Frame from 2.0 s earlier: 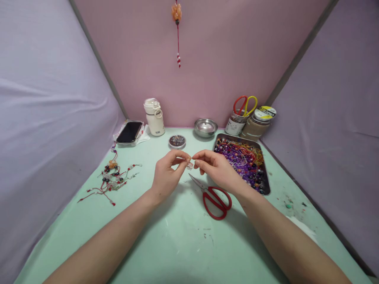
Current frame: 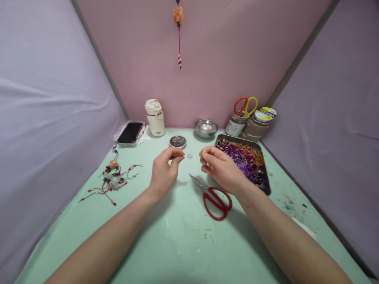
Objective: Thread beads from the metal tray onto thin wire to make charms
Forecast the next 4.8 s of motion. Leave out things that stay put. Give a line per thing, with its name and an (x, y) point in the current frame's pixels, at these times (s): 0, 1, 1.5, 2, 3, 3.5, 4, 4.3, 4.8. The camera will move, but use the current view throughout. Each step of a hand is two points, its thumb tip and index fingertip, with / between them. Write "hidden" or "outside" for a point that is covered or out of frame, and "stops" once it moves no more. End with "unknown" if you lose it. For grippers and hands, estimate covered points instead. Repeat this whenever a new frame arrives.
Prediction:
small clear bead charm on thin wire: (189, 156) (194, 168) (196, 167) (196, 171) (199, 168) (194, 164) (193, 164) (195, 167) (192, 165)
left hand: (182, 156)/(184, 155) (192, 160)/(190, 169) (194, 161)/(194, 167) (196, 167)/(195, 169) (197, 163)/(197, 166) (194, 161)/(189, 162) (194, 162)/(188, 164) (193, 163)/(187, 157) (190, 161)/(184, 158)
right hand: (201, 154)/(204, 159) (196, 157)/(200, 162) (198, 156)/(199, 161) (200, 160)/(199, 166) (200, 161)/(198, 164) (198, 165)/(196, 168) (198, 164)/(195, 163) (196, 163)/(194, 165) (195, 162)/(195, 163)

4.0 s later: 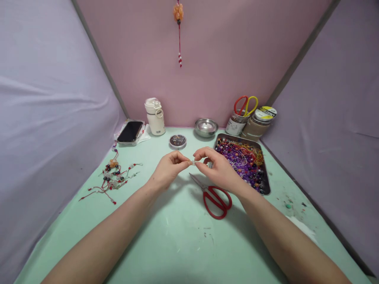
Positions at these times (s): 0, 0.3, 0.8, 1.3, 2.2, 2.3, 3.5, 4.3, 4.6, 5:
left hand: (194, 161)/(188, 163) (193, 162)/(187, 156) (190, 160)/(184, 156) (191, 163)/(187, 159) (190, 163)/(188, 160) (189, 161)/(185, 157) (192, 159)/(189, 167) (196, 162)/(196, 162) (196, 165)/(197, 167) (197, 164)/(197, 166)

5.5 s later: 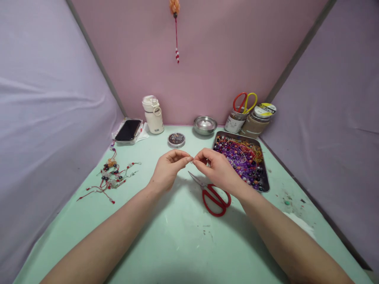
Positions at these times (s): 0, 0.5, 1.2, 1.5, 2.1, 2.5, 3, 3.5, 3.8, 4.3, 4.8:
red-handled scissors: (210, 191) (210, 191) (210, 191) (210, 191) (210, 191) (210, 191) (210, 191) (210, 191) (210, 191) (210, 191) (202, 188)
small clear bead charm on thin wire: (192, 161) (192, 163) (191, 163) (192, 166) (189, 156) (194, 158) (194, 162) (192, 171) (196, 162) hidden hidden
left hand: (193, 157)/(189, 157) (191, 158)/(186, 157) (188, 159)/(182, 158) (190, 161)/(183, 162) (183, 154)/(177, 155) (187, 158)/(188, 161) (190, 156)/(187, 161) (188, 162)/(185, 165) (194, 165)/(193, 162) (181, 172)/(179, 169) (164, 175)/(161, 171)
right hand: (195, 160)/(197, 166) (192, 165)/(194, 163) (194, 158)/(193, 161) (193, 162)/(193, 166) (198, 157)/(200, 160) (200, 151)/(202, 154) (197, 155)/(202, 156) (192, 164)/(198, 165) (198, 155)/(203, 155) (209, 170)/(211, 172) (206, 194)/(209, 195)

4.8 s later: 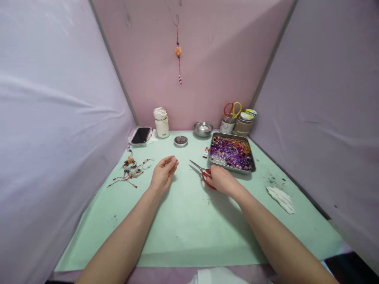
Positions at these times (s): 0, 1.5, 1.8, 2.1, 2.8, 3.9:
red-handled scissors: (204, 172) (196, 171) (195, 173) (195, 174) (196, 176) (204, 169)
left hand: (176, 159)/(174, 157) (179, 162)/(179, 159) (178, 161)/(180, 159) (181, 164)/(184, 165) (182, 166)/(185, 166) (192, 175)/(194, 173)
right hand: (208, 175)/(210, 176) (191, 177)/(200, 174) (192, 180)/(200, 175) (193, 182)/(200, 176) (193, 180)/(202, 178) (207, 171)/(209, 169)

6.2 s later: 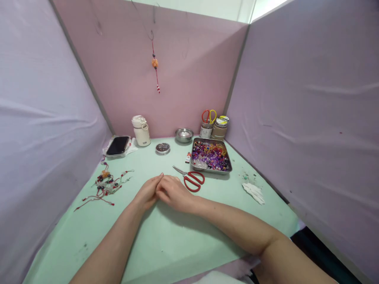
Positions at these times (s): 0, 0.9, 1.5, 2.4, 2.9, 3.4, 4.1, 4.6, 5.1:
thin dark cord: hidden hidden (149, 198) (159, 202) (165, 208) (165, 210) (168, 213) stops
left hand: (166, 174)/(170, 179) (128, 171)/(128, 164) (137, 169)/(132, 167) (164, 174)/(162, 175) (169, 178)/(169, 178) (170, 179)/(168, 179) (168, 177)/(165, 177) (166, 175)/(164, 174) (168, 176)/(167, 176)
right hand: (159, 192)/(159, 194) (151, 246)/(150, 254) (165, 191)/(163, 191) (169, 179)/(173, 186) (166, 185)/(176, 189) (165, 187)/(176, 189) (166, 186)/(162, 187) (168, 177)/(170, 181) (167, 177)/(169, 184)

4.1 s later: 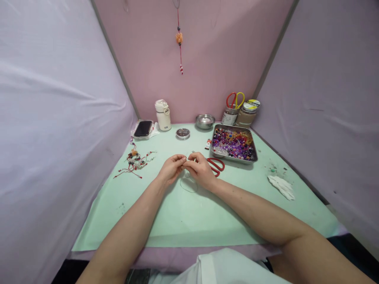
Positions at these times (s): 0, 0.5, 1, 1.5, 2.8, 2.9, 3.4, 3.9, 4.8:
thin dark cord: (187, 189) (187, 189) (188, 189) (188, 188) (202, 151) (203, 151) hidden hidden hidden
left hand: (188, 158)/(185, 158) (187, 156)/(184, 156) (189, 157)/(187, 157) (189, 157)/(188, 158) (186, 157)/(185, 162) (185, 158)/(184, 163) (186, 162)/(183, 166) (192, 166)/(191, 171) (194, 168)/(202, 165)
right hand: (187, 166)/(182, 167) (189, 158)/(189, 162) (187, 158)/(188, 165) (188, 158)/(187, 156) (223, 139)/(224, 141) (231, 138)/(232, 140) (247, 143)/(240, 150) (192, 170)/(191, 169) (196, 165)/(200, 171)

